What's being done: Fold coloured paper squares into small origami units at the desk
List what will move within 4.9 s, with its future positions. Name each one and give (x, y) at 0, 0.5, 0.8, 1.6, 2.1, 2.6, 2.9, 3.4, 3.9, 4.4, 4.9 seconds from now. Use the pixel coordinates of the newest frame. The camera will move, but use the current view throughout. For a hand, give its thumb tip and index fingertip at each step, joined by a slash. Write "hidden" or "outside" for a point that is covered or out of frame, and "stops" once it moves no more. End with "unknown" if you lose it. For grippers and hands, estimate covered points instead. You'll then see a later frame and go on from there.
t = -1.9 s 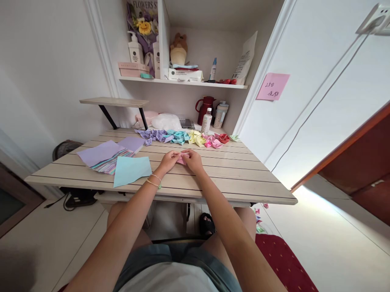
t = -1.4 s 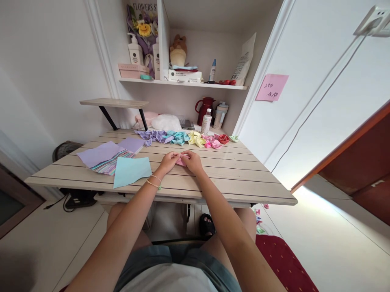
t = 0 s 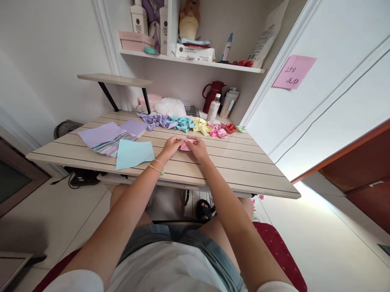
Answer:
pink folded origami paper: (185, 145) (189, 140) (191, 138) (189, 140) (188, 141) (189, 141) (189, 142) (186, 142) stops
right hand: (186, 141)/(187, 138) (186, 141)/(187, 143) (188, 139)/(190, 145) (186, 142)/(187, 147) (186, 143)/(188, 148) (186, 142)/(186, 146) (185, 142)/(187, 149) (186, 141)/(188, 147) (188, 138)/(187, 142) stops

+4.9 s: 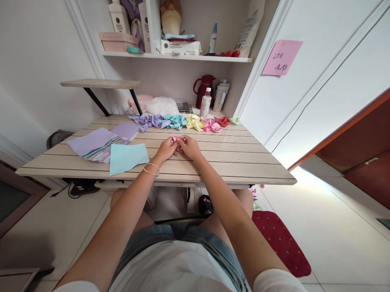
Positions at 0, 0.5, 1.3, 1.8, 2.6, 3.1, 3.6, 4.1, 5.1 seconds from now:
left hand: (179, 142)/(180, 142) (180, 142)/(179, 143) (181, 147)/(181, 141) (180, 140)/(179, 139) (174, 134)/(177, 139) (178, 142)/(175, 138) (178, 141)/(176, 141) (180, 141)/(177, 140) (177, 139)/(174, 138)
right hand: (178, 140)/(178, 142) (179, 139)/(178, 141) (178, 141)/(180, 143) (179, 136)/(178, 140) (181, 134)/(179, 139) (181, 139)/(182, 136) (187, 133)/(186, 134) (181, 140)/(181, 136) (181, 136)/(178, 137)

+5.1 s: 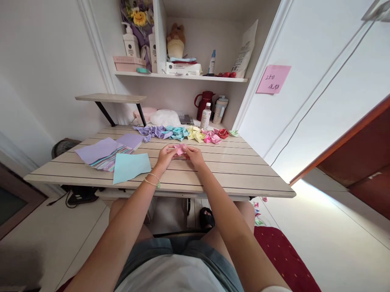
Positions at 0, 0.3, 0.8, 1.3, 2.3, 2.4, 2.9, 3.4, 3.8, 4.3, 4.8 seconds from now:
right hand: (183, 147)/(180, 148) (184, 147)/(184, 149) (181, 151)/(180, 150) (180, 153)/(180, 148) (181, 155)/(179, 150) (180, 156)/(179, 151) (182, 154)/(180, 153) (181, 153)/(179, 155) (179, 155)/(177, 156) (180, 155)/(178, 155) (181, 156)/(178, 152)

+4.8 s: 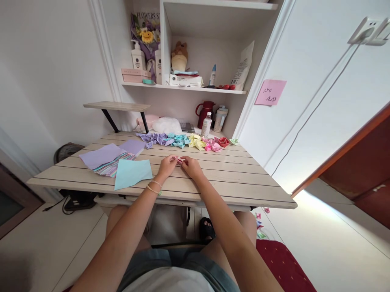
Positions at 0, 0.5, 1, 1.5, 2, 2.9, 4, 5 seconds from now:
left hand: (178, 160)/(180, 158) (181, 164)/(183, 161) (180, 163)/(181, 160) (180, 159)/(180, 158) (179, 156)/(180, 155) (180, 157)/(182, 155) (182, 155)/(184, 156) (183, 159)/(186, 153)
right hand: (183, 163)/(180, 159) (184, 163)/(183, 155) (182, 163)/(180, 159) (183, 158)/(181, 156) (184, 156)/(186, 153) (186, 153)/(184, 155) (183, 159)/(179, 158) (184, 158)/(183, 156)

